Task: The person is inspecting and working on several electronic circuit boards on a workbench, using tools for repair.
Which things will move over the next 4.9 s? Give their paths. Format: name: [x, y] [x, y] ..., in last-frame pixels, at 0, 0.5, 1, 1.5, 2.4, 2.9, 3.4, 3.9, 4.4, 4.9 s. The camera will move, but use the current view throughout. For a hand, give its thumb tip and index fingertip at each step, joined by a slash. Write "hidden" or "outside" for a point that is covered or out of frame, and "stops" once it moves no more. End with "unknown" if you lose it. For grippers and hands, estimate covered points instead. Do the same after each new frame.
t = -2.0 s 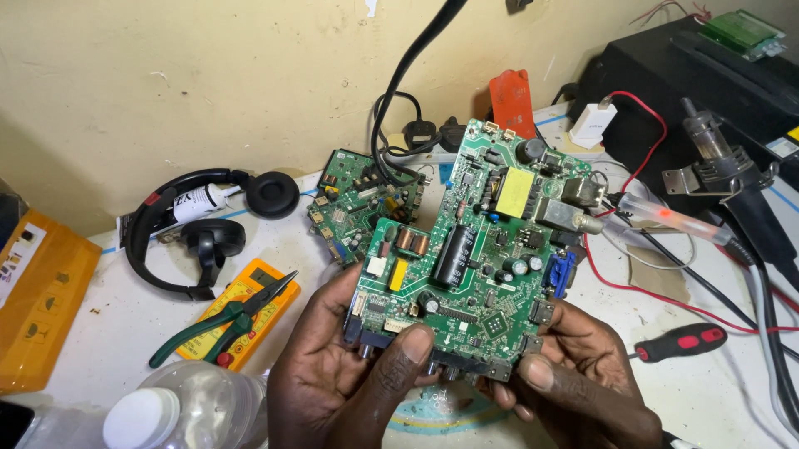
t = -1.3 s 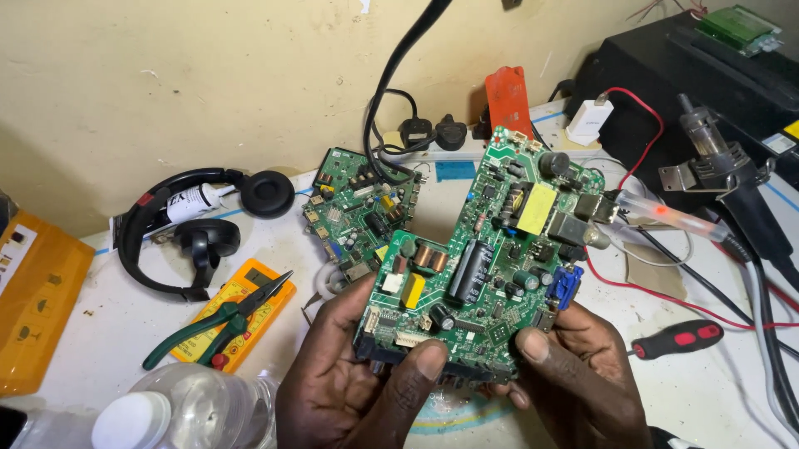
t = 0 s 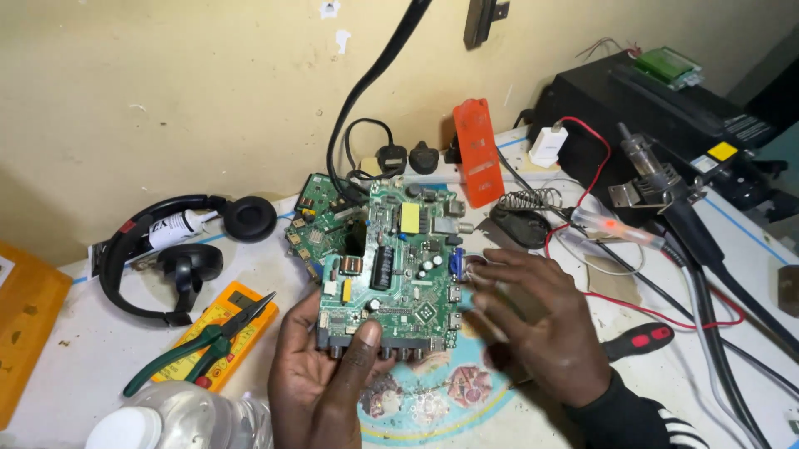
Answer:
green L-shaped circuit board with black connector strip: [397, 272] [438, 327] [439, 333] [458, 353] [458, 353] [445, 334] stops
soldering iron with clear handle: [612, 227] [671, 247] [673, 328] [662, 331] [694, 357] [607, 393] [603, 426] [596, 424] stops
dark brown sandpaper strip: [497, 237] [497, 237] [497, 237] [497, 237] [510, 273] [495, 265] stops
left hand: [372, 325]/[331, 288] [408, 351]/[376, 311] [402, 342]/[376, 341] [482, 271]/[502, 245] [466, 286]/[492, 286] [434, 348]/[395, 306] [429, 345]/[399, 293] stops
right hand: [476, 301]/[475, 273] [688, 233]/[664, 223] [635, 290]/[652, 314] [626, 295]/[628, 306] [645, 318]/[642, 329] [562, 373]/[561, 353] [563, 418]/[565, 393] [557, 421]/[556, 395] stops

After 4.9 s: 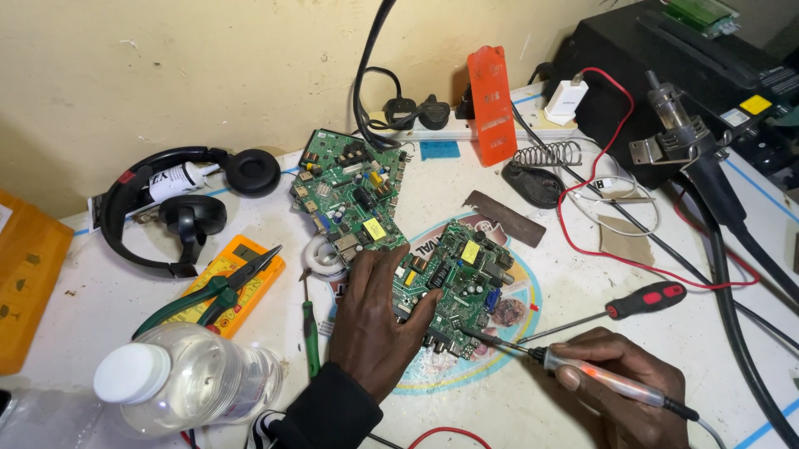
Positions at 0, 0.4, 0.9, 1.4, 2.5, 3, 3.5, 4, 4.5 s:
green L-shaped circuit board with black connector strip: [453, 287] [454, 286] [454, 286] [454, 284] [447, 272] [450, 275] [456, 273] [447, 274] [436, 280]
soldering iron with clear handle: [602, 378] [602, 375] [604, 377] [646, 358] [688, 187] [676, 184] [659, 189] stops
left hand: [432, 293]/[407, 246] [433, 292]/[408, 245] [432, 293]/[408, 245] [431, 291]/[408, 250] [425, 279]/[393, 262] [417, 278]/[395, 266] [421, 272]/[409, 263] [363, 249]/[357, 237] [337, 230]/[290, 199]
right hand: [561, 376]/[559, 349] [563, 372]/[560, 345] [565, 374]/[561, 349] [614, 339]/[608, 321] [650, 161]/[651, 175] [637, 170]/[640, 164] [612, 205]/[610, 202] [549, 259]/[545, 258] [452, 355]/[462, 270]

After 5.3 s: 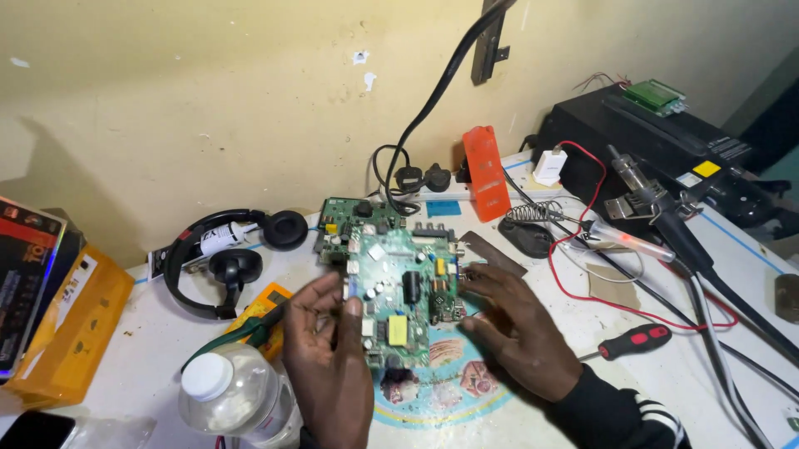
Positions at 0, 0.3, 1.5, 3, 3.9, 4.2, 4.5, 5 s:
green L-shaped circuit board with black connector strip: [443, 284] [419, 277] stops
green circuit board with yellow transformer and silver ports: [395, 297] [500, 375] [494, 356] [505, 306] stops
small square metal heatsink: hidden hidden hidden [483, 385] [495, 390] [467, 388] [410, 384] [298, 375]
left hand: [352, 300]/[332, 280] [461, 378]/[446, 349] [353, 373]/[352, 377] [471, 384]/[495, 352] [477, 393]/[498, 362] [461, 397]/[473, 352] unknown
right hand: [465, 321]/[458, 286] [525, 313]/[508, 294] [521, 313]/[519, 307] [483, 339]/[437, 338] [505, 330]/[441, 348] [504, 332]/[444, 340] [531, 312]/[522, 295] [557, 324]/[552, 291]

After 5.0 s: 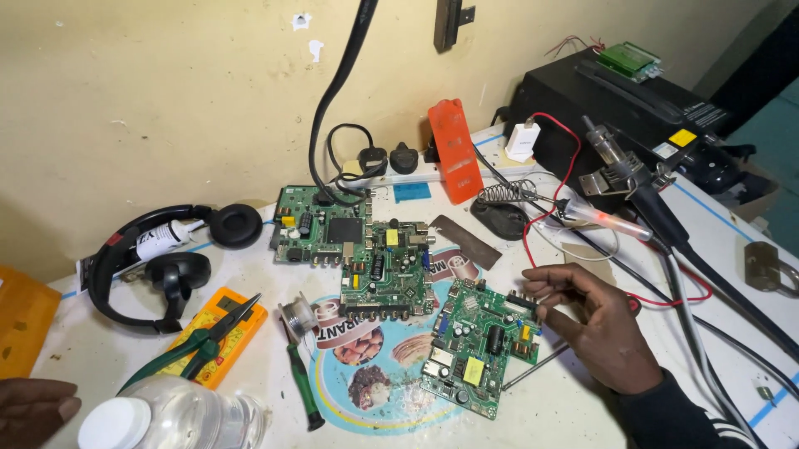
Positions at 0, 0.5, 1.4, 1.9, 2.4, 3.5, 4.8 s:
green L-shaped circuit board with black connector strip: [387, 268] [387, 268] [398, 261] [380, 241] [331, 239] [335, 259] [343, 257]
green circuit board with yellow transformer and silver ports: [481, 344] [475, 348] [479, 346] [478, 345] [445, 340] stops
small square metal heatsink: [238, 405] [79, 410] stops
left hand: [80, 394]/[71, 387] [148, 393]/[154, 359] [391, 316]/[401, 295] [353, 285]/[351, 265] [324, 291]/[340, 277] [347, 303]/[332, 283] [291, 281]/[268, 262]
right hand: [534, 313]/[528, 278] [519, 319]/[514, 283] [535, 305]/[515, 298] [505, 361]/[497, 314] [483, 334]/[463, 312] [532, 290]/[538, 285] [481, 342]/[484, 277]

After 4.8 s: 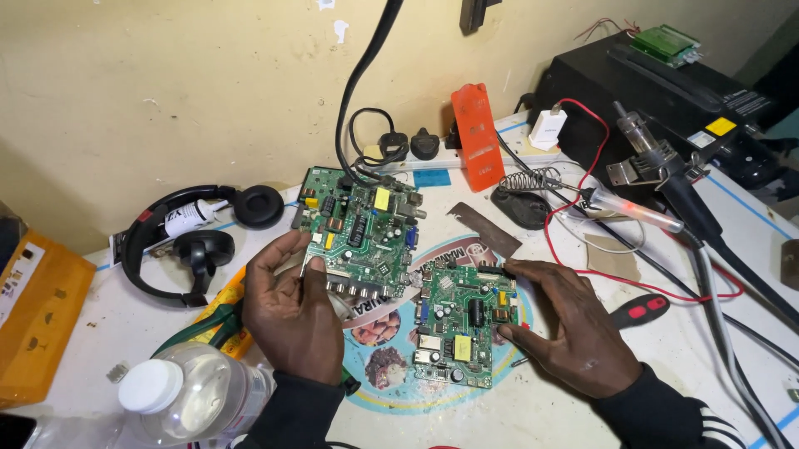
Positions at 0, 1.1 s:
green L-shaped circuit board with black connector strip: [366, 239] [436, 216]
green circuit board with yellow transformer and silver ports: [463, 324] [459, 348]
left hand: [315, 261]/[293, 241] [391, 218]/[383, 194]
right hand: [501, 329]/[506, 264] [500, 338]/[493, 289]

